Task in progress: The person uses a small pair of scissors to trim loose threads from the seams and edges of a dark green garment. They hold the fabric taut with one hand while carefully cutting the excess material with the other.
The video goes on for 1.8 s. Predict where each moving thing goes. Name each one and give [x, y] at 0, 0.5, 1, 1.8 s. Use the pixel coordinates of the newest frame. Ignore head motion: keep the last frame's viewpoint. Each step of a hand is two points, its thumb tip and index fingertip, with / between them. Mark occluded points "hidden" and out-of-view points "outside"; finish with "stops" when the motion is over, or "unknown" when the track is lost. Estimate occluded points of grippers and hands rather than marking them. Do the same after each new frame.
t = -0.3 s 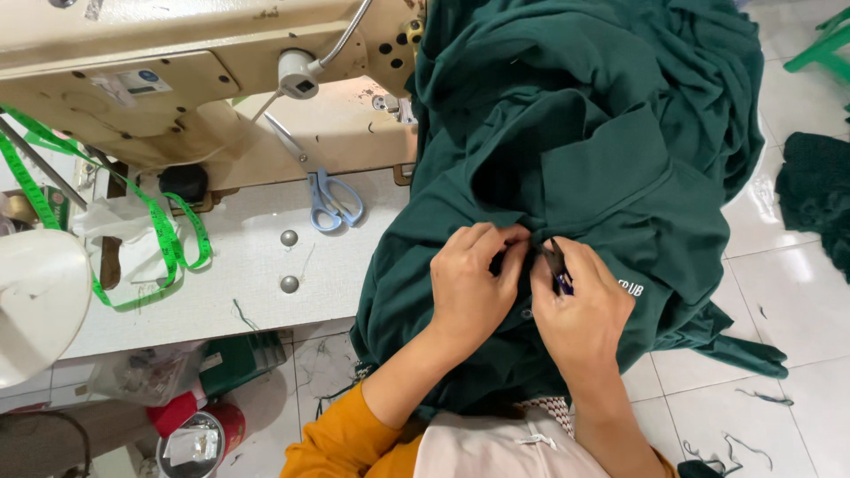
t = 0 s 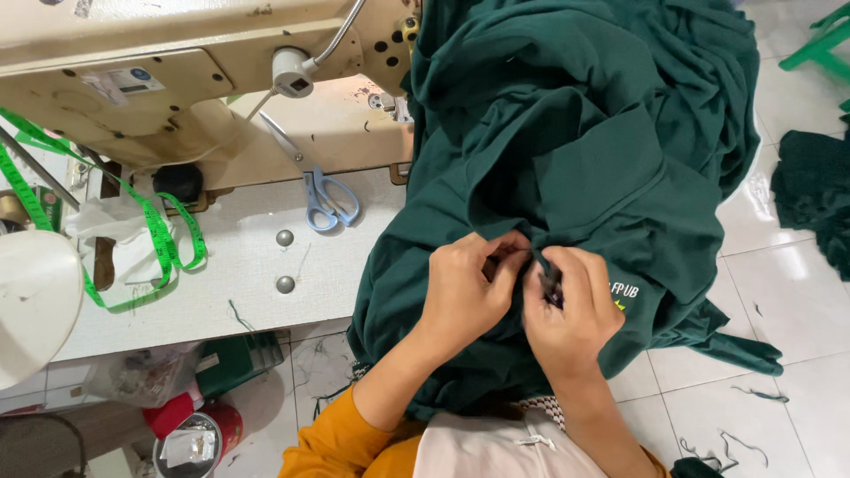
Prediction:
dark green polo shirt: [546, 242] [544, 241] [541, 246] [527, 245]
left hand: [521, 253]/[523, 243] [518, 250]/[523, 242] [519, 257]/[523, 249] [503, 258]/[509, 252]
right hand: [547, 254]/[544, 251] [542, 257]/[539, 256] [544, 258]/[542, 260] [521, 265]/[523, 266]

